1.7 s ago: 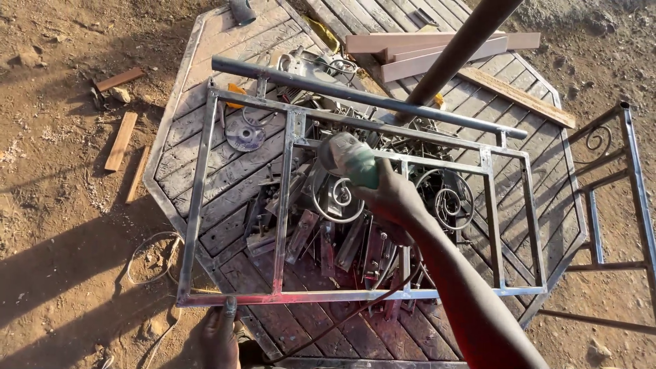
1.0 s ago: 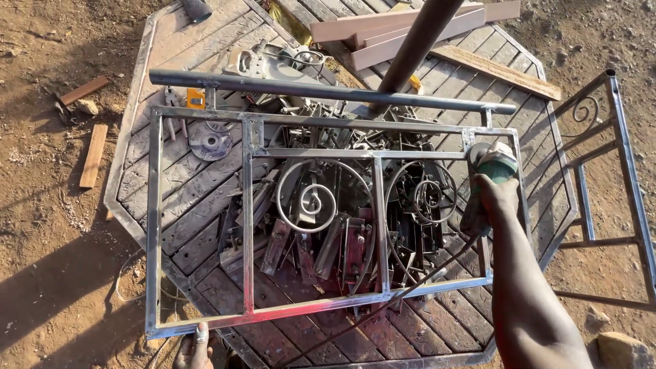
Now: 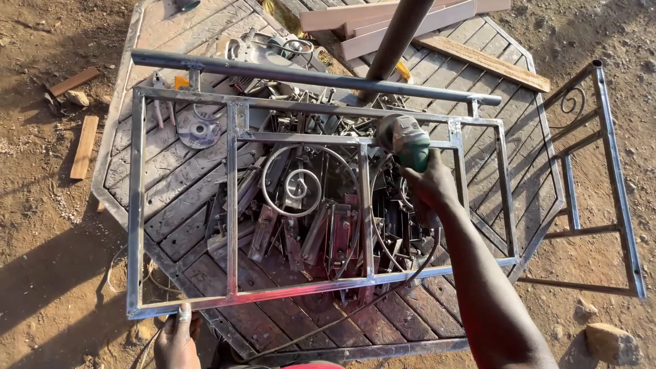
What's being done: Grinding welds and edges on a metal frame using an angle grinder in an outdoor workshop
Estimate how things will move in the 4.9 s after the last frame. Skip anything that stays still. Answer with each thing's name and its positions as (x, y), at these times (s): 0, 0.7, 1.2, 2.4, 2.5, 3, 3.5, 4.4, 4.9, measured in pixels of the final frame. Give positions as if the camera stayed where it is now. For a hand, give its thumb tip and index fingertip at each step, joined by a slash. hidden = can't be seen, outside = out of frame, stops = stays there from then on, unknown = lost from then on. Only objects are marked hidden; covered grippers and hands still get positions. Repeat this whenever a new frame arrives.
green angle grinder: (413, 154) (402, 250) (400, 217) (412, 316) (409, 278) (416, 338) (487, 347) outside outside
left hand: (183, 304)/(192, 309) (182, 307)/(190, 306) (185, 307)/(189, 305) (190, 308)/(197, 305) (192, 308)/(197, 309) (198, 303)/(198, 310) (185, 284)/(183, 292) (264, 320)/(264, 325) (434, 352)/(438, 356)
right hand: (403, 170)/(423, 161) (396, 270)/(403, 246) (392, 231)/(403, 216) (409, 337)/(412, 313) (402, 301)/(409, 277) (408, 359)/(429, 335) (475, 348)/(481, 344) outside outside

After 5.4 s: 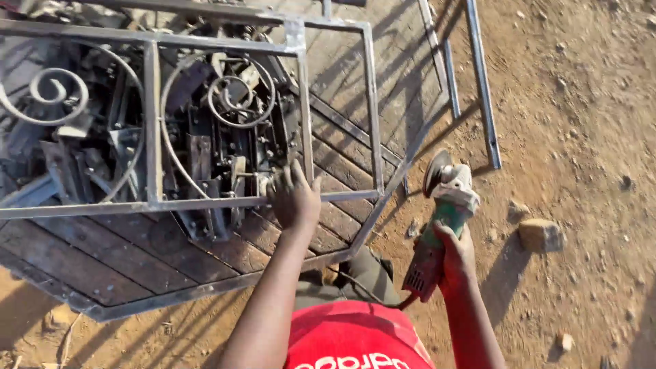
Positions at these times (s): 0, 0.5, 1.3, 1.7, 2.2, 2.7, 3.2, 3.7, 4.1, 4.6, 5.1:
green angle grinder: (443, 223) (411, 169) (419, 169) (402, 63) (405, 149) (391, 103) (339, 66) (343, 95) (341, 138) (334, 183) (348, 66)
metal railing frame with two scrolls: (153, 97) (146, 126) (142, 138) (133, 121) (137, 103) (149, 90) stops
left hand: (320, 181)/(298, 174) (309, 182)/(296, 187) (307, 187)/(301, 196) (292, 203)/(286, 207) (292, 199)/(281, 202) (345, 199)/(349, 201) (353, 199)/(338, 212) (355, 203)/(340, 213) (367, 203)/(356, 205) (365, 203)/(360, 200) (357, 205)/(357, 206)
right hand: (433, 225)/(439, 221) (408, 189)/(417, 166) (423, 186)/(422, 160) (396, 86)/(410, 65) (411, 166)/(410, 140) (390, 122)/(394, 100) (342, 90)/(348, 66) (349, 116)/(348, 89) (354, 158)/(342, 126) (351, 199)/(332, 168) (348, 90)/(357, 65)

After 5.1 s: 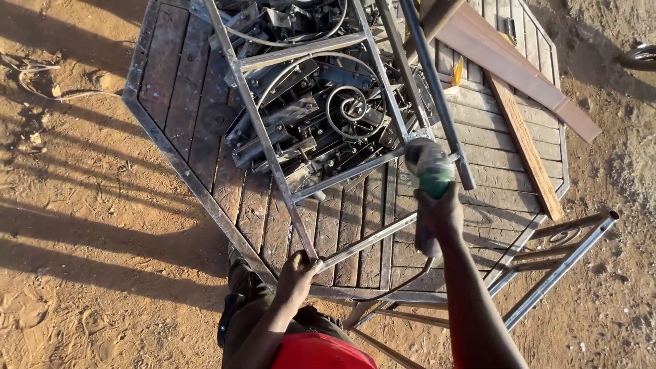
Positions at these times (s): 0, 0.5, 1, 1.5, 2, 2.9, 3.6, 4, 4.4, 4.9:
green angle grinder: (434, 182) (367, 208) (456, 236) (429, 216) (427, 177) (434, 197) (430, 160) (410, 80) (427, 204) (380, 278)
metal railing frame with two scrolls: (323, 45) (326, 45) (328, 45) (310, 51) (299, 61) (301, 61) (302, 66) (302, 66) (303, 63) (316, 49)
left hand: (321, 260)/(320, 261) (327, 261)/(323, 261) (321, 234)/(320, 205) (333, 189)/(324, 183) (317, 193)/(320, 182) (322, 194)/(325, 185) (325, 197)/(322, 191) (325, 197)/(321, 192) (322, 191)/(323, 188) (343, 191)/(335, 186)
right hand: (415, 193)/(439, 190) (358, 228)/(384, 205) (444, 232)/(447, 235) (426, 218)/(417, 217) (412, 173)/(423, 183) (422, 189)/(431, 203) (417, 153)/(428, 167) (391, 80)/(410, 93) (418, 196)/(419, 204) (372, 281)/(363, 273)

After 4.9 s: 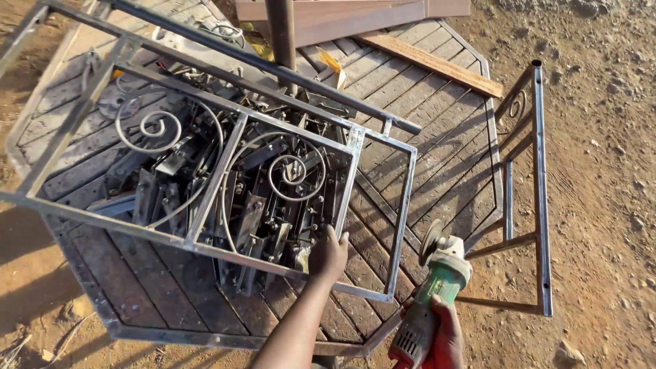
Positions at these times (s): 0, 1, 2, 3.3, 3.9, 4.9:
green angle grinder: (437, 289) (358, 247) (190, 108) (82, 69) (114, 81) (175, 125)
metal railing frame with two scrolls: (226, 157) (234, 171) (244, 164) hidden hidden (250, 165)
left hand: (346, 237)/(335, 237) (245, 240)/(213, 201) (219, 232)/(219, 205) unknown
right hand: (434, 298)/(421, 294) (353, 246)/(358, 239) (172, 133)/(209, 110) (65, 95)/(100, 73) (89, 105)/(131, 81) (155, 148)/(190, 133)

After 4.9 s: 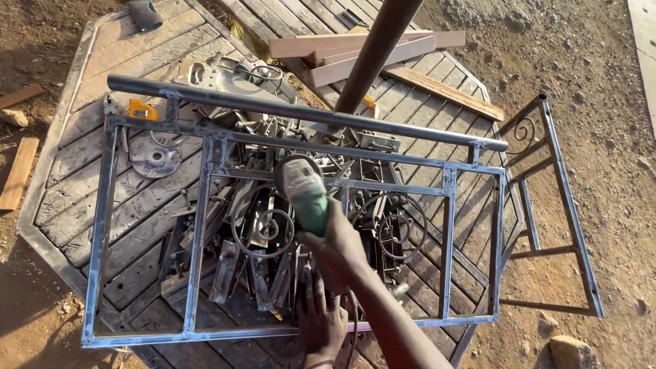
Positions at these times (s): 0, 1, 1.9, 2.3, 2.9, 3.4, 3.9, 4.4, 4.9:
green angle grinder: (310, 205) (258, 210) (522, 282) (549, 350) (489, 335) (438, 258) (434, 250) (432, 245) (437, 247)
left hand: (336, 304)/(336, 284) (336, 301)/(333, 287) (344, 304)/(340, 272) (336, 328)/(314, 320) (328, 321)/(305, 302) (335, 329)/(308, 306) stops
right hand: (301, 235)/(321, 209) (251, 243)/(273, 205) (511, 291)/(521, 279) (544, 357)/(539, 347) (485, 351)/(482, 323) (429, 277)/(437, 252) (425, 266)/(433, 246) (426, 262)/(430, 241) (430, 262)/(436, 240)

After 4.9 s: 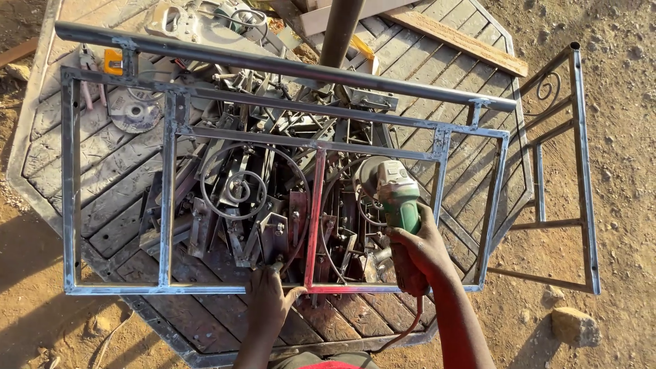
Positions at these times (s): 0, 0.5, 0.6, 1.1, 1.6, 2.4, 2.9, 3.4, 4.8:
green angle grinder: (403, 215) (377, 223) (353, 228) (294, 191) (408, 242) outside outside outside (507, 348)
metal railing frame with two scrolls: (317, 195) (319, 194) (318, 195) (320, 194) (317, 194) (412, 195) (392, 275) (377, 333) outside
left hand: (305, 291)/(279, 268) (307, 291)/(280, 270) (308, 290)/(281, 268) (309, 289)/(284, 268) (303, 291)/(281, 267) (356, 214)/(332, 220) unknown
right hand: (391, 231)/(405, 208) (366, 244)/(382, 215) (345, 249)/(362, 215) (282, 218)/(306, 185) (392, 263)/(412, 239) outside outside outside (500, 368)/(509, 343)

